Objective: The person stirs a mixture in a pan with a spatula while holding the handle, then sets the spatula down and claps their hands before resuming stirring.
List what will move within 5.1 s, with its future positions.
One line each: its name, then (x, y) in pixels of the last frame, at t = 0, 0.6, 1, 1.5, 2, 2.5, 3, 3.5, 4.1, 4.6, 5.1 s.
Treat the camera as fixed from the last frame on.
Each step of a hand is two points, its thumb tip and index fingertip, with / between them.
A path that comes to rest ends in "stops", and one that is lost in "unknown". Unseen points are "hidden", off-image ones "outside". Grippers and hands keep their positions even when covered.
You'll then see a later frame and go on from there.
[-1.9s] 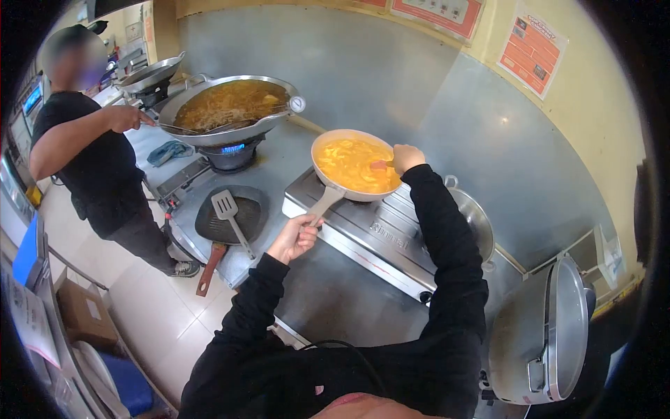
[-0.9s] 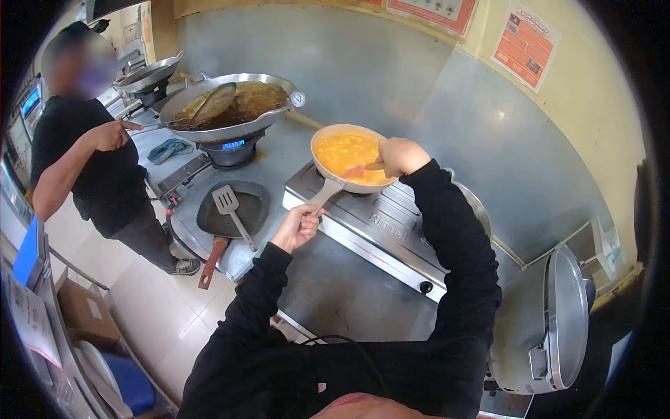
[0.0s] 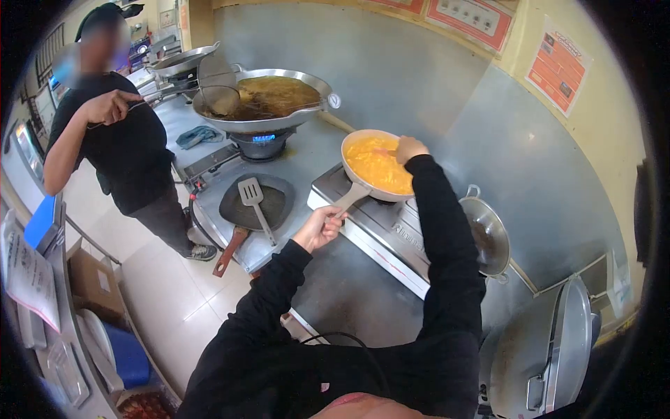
pink spatula with wooden handle: (390, 153) (407, 179) (401, 159) (384, 160) (405, 174) (397, 169) (420, 155) (418, 175) (421, 157) (400, 191) (402, 172)
left hand: (338, 210)/(343, 216) (337, 209)/(344, 215) (338, 209)/(344, 216) (338, 209)/(345, 217) (336, 208)/(346, 216) (337, 211)/(337, 223) (336, 211)/(336, 224) (336, 211)/(337, 224) (326, 216)/(338, 230) (275, 337)/(272, 339) (310, 310)/(314, 305)
right hand: (398, 152)/(403, 149) (410, 180)/(420, 174) (395, 161)/(407, 155) (402, 172)/(398, 160) (429, 178)/(422, 173) (409, 170)/(411, 166) (434, 162)/(436, 155) (418, 176)/(427, 167) (429, 163)/(433, 160) (411, 216)/(405, 196) (407, 174)/(401, 172)

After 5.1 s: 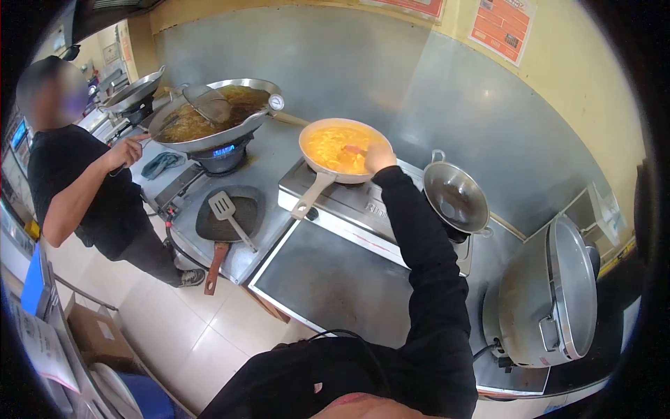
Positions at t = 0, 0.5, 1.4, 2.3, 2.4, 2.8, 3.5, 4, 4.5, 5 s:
pink spatula with wooden handle: (360, 152) (337, 158) (314, 188) (315, 189) (315, 189) (315, 189) (339, 170) (398, 152) (366, 134) (391, 134)
left hand: (302, 304)/(305, 298) (322, 297)/(324, 288) (308, 292)/(313, 289) (283, 326)/(284, 323) (307, 306)/(304, 284) (341, 321)/(337, 285) (291, 227)/(306, 229) (307, 196)/(320, 198) stops
right hand: (366, 153)/(360, 152) (342, 173)/(338, 168) (322, 188)/(320, 182) (364, 206)/(361, 199) (354, 230)/(346, 223) (326, 273)/(303, 273) (326, 196)/(328, 189) (416, 132)/(414, 149) (380, 121)/(376, 132) (417, 106)/(416, 122)

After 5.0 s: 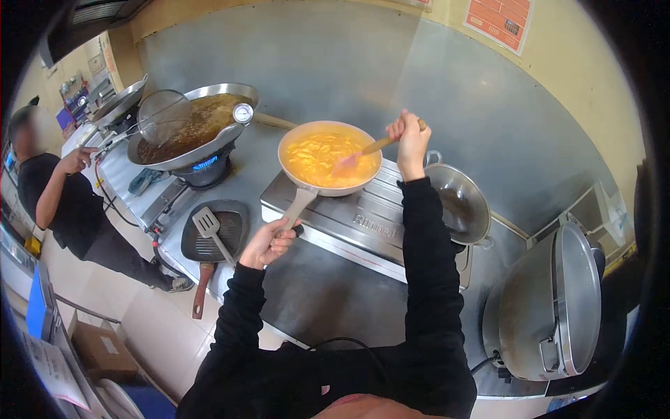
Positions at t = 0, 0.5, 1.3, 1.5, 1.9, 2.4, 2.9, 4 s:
pink spatula with wooden handle: (375, 147) (340, 149) (354, 169) (326, 161) (350, 133) (378, 162) (352, 134) (345, 141)
right hand: (405, 111)/(405, 131) (352, 128)/(347, 143) (376, 138)/(372, 158) (340, 141)/(335, 156) (385, 105)/(374, 118) (398, 128)/(394, 148) (365, 109)/(362, 125) (352, 136)/(360, 132)

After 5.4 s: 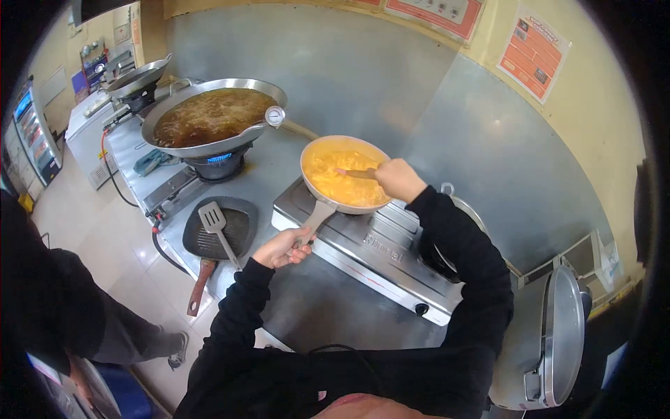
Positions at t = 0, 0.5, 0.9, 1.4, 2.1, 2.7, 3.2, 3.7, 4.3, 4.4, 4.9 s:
pink spatula with wooden handle: (361, 173) (361, 182) (387, 180) (340, 177) (401, 170) (361, 161) (358, 193) (374, 158) (371, 178) (369, 169) (406, 171)
right hand: (382, 180)/(375, 174) (377, 196)/(370, 188) (414, 184)/(414, 181) (349, 184)/(346, 181) (402, 174)/(415, 170) (383, 166)/(377, 160) (367, 212)/(367, 205) (369, 157)/(393, 152) (383, 175)/(382, 170) (379, 165)/(380, 162) (410, 173)/(422, 169)

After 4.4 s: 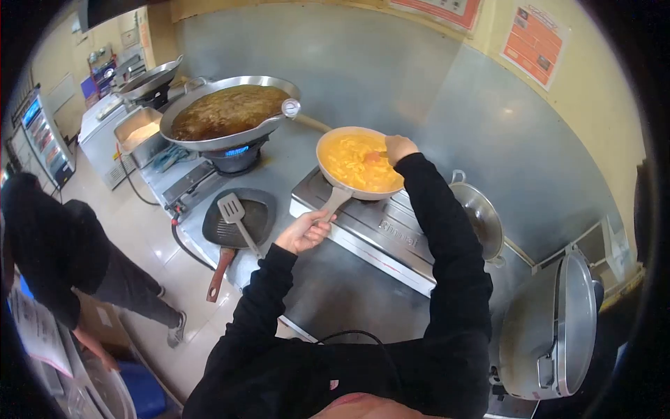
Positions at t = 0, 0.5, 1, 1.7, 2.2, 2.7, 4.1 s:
pink spatula with wooden handle: (381, 155) (415, 155) (385, 141) (372, 176) (384, 142) (353, 164) (392, 147)
beige frying pan with egg mixture: (361, 164) (357, 160) (352, 154) (354, 154) stops
right hand: (390, 151)/(391, 148) (419, 157)/(431, 153) (399, 146)/(401, 145) (382, 185)/(379, 179) (396, 145)/(400, 141) (360, 175)/(360, 176) (405, 150)/(410, 150)

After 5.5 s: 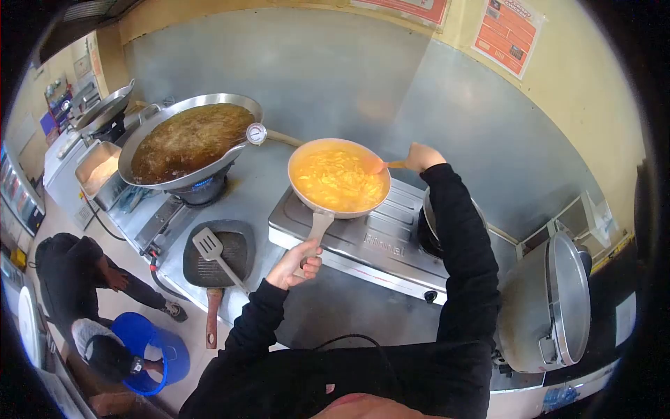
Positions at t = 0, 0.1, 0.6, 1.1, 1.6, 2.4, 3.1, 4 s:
pink spatula with wooden handle: (394, 164) (388, 166) (348, 157) (364, 208) (382, 161) (345, 169) (359, 193) (332, 193)
right hand: (393, 168)/(414, 162) (387, 169)/(406, 162) (366, 161)/(357, 154) (383, 224)/(368, 209) (397, 163)/(401, 162) (369, 169)/(360, 162) (377, 201)/(374, 197) (348, 201)/(350, 198)

